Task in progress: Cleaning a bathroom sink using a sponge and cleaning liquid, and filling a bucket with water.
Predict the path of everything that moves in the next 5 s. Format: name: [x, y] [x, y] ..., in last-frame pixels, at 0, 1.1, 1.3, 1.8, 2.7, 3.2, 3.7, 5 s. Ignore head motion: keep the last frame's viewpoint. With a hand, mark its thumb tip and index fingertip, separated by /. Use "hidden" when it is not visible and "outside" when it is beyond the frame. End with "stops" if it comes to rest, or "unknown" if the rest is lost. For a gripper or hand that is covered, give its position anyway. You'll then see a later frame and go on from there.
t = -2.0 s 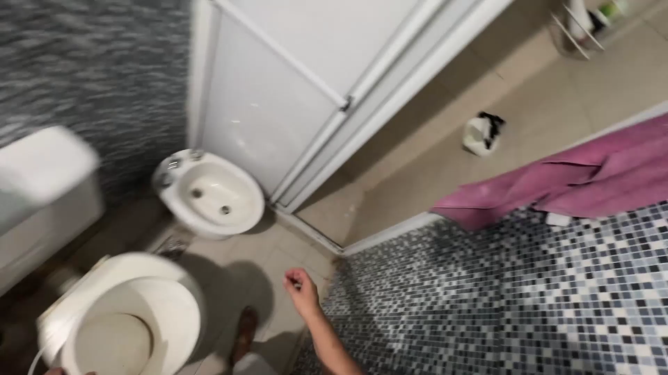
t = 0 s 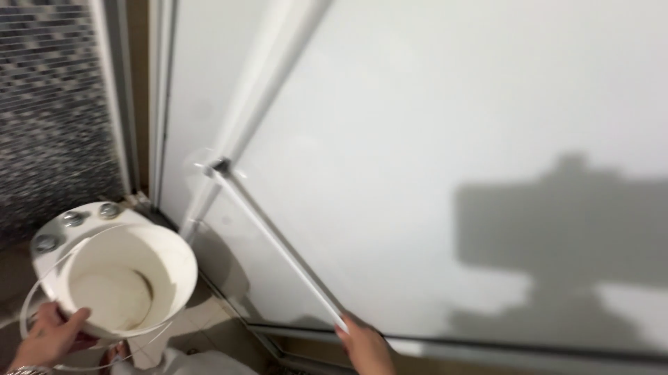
white plastic bucket: [125, 279] outside outside outside [30, 261] [48, 251] [155, 215] [258, 104]
frosted sliding shower door: [417, 177] [323, 109] [327, 115] [358, 158] [410, 247] [400, 251] [247, 249] hidden
left hand: [91, 310]/[66, 321] outside outside outside outside outside [129, 232]/[113, 238] [246, 110]/[235, 116]
right hand: [339, 329]/[341, 327] [166, 138]/[170, 106] [182, 142]/[179, 119] [194, 204]/[217, 180] [263, 248]/[266, 231] [223, 232]/[250, 224] [303, 93]/[309, 99] [274, 40]/[278, 44]

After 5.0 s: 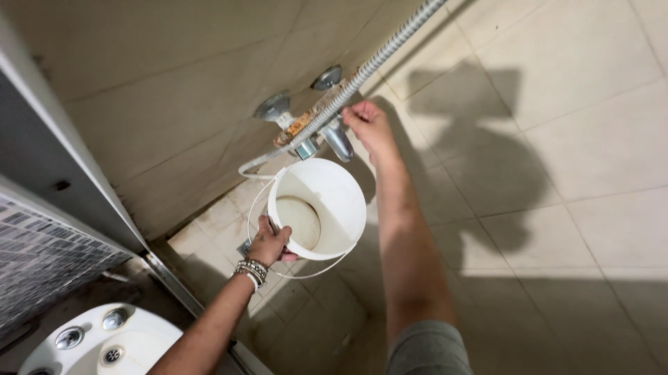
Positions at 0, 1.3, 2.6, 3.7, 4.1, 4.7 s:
white plastic bucket: [316, 208] [295, 209] [293, 199] [311, 197] [301, 206] [323, 224]
left hand: [301, 228]/[281, 222] [281, 235]/[262, 230] [242, 305]/[243, 297] outside outside outside
right hand: [343, 107]/[347, 111] [362, 113]/[374, 105] [329, 213]/[333, 206] [350, 207]/[348, 211] [336, 213]/[339, 216] [319, 188]/[338, 195]

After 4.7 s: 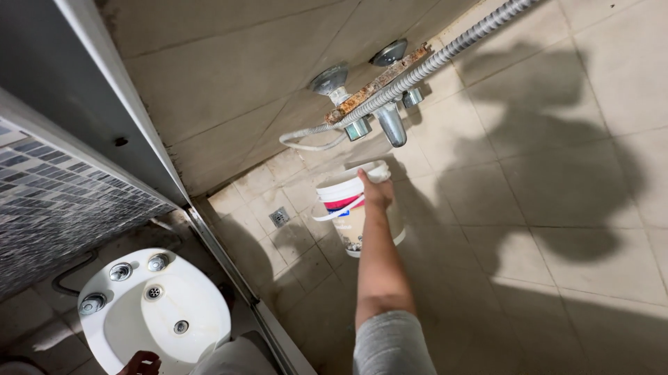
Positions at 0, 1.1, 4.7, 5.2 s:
white plastic bucket: [357, 206] [319, 178] [268, 194] [268, 194]
right hand: [358, 169]/[376, 179] [346, 201]/[346, 200] unknown

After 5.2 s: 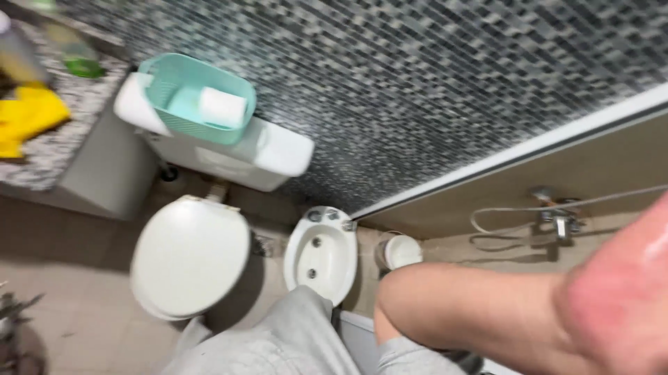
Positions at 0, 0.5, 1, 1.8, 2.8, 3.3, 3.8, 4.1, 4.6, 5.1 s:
green dish soap bottle: [71, 44] [71, 44] [71, 44] [87, 27] [287, 199] [421, 245] [522, 252] [521, 248] [523, 245] [512, 249]
green flip-top bottle cap: [44, 5] [44, 5] [44, 5] outside [259, 224] [411, 226] [507, 236] [504, 236] [506, 230] [501, 235]

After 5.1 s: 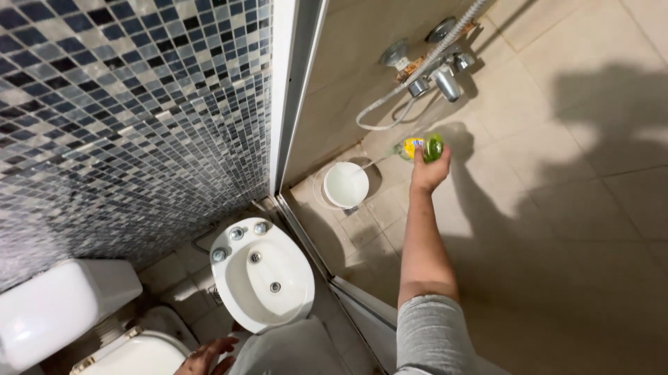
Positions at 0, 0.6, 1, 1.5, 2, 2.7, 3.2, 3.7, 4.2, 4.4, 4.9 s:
green dish soap bottle: [422, 148] [412, 143] [409, 141] [401, 173] [275, 275] outside outside outside outside outside outside
green flip-top bottle cap: [397, 149] [392, 150] [391, 150] [378, 146] [260, 250] outside outside outside outside outside outside
left hand: [234, 359]/[236, 339] [234, 360]/[237, 342] [238, 357]/[241, 340] [245, 344]/[249, 325] [264, 268]/[273, 234] outside outside outside outside outside outside
right hand: [419, 146]/[443, 145] [408, 143]/[428, 137] [407, 142]/[426, 137] [409, 171]/[418, 179] [292, 263]/[279, 262] outside/[226, 336] outside/[206, 363] outside/[193, 370] outside outside outside/[201, 340]

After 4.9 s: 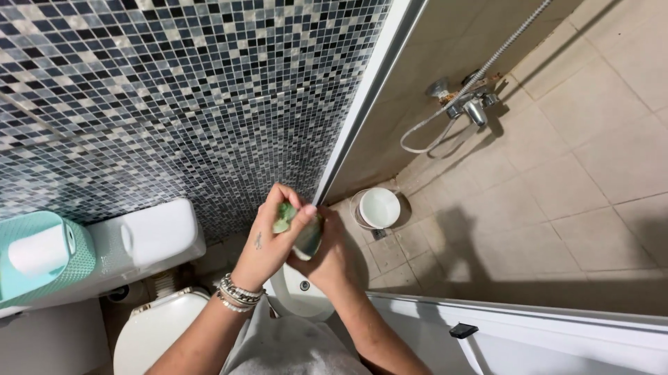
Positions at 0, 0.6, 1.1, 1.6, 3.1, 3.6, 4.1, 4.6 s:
green dish soap bottle: [305, 237] [323, 237] [326, 244] [319, 245] [449, 159] [458, 169] [451, 173] [449, 209]
green flip-top bottle cap: [284, 216] [306, 217] [298, 222] [288, 216] [311, 216] [310, 219] [316, 224] [313, 228]
left hand: [312, 208]/[297, 209] [308, 228]/[314, 208] [318, 231]/[290, 209] [294, 228]/[290, 216] [318, 222]/[317, 214] [320, 224]/[320, 217] [324, 228]/[324, 221] [320, 235]/[319, 225]
right hand: [282, 248]/[313, 208] [300, 254]/[328, 210] [305, 251]/[332, 230] [318, 251]/[330, 233] [451, 150]/[465, 149] [463, 164]/[470, 163] [461, 169]/[469, 166] [442, 197]/[452, 186]

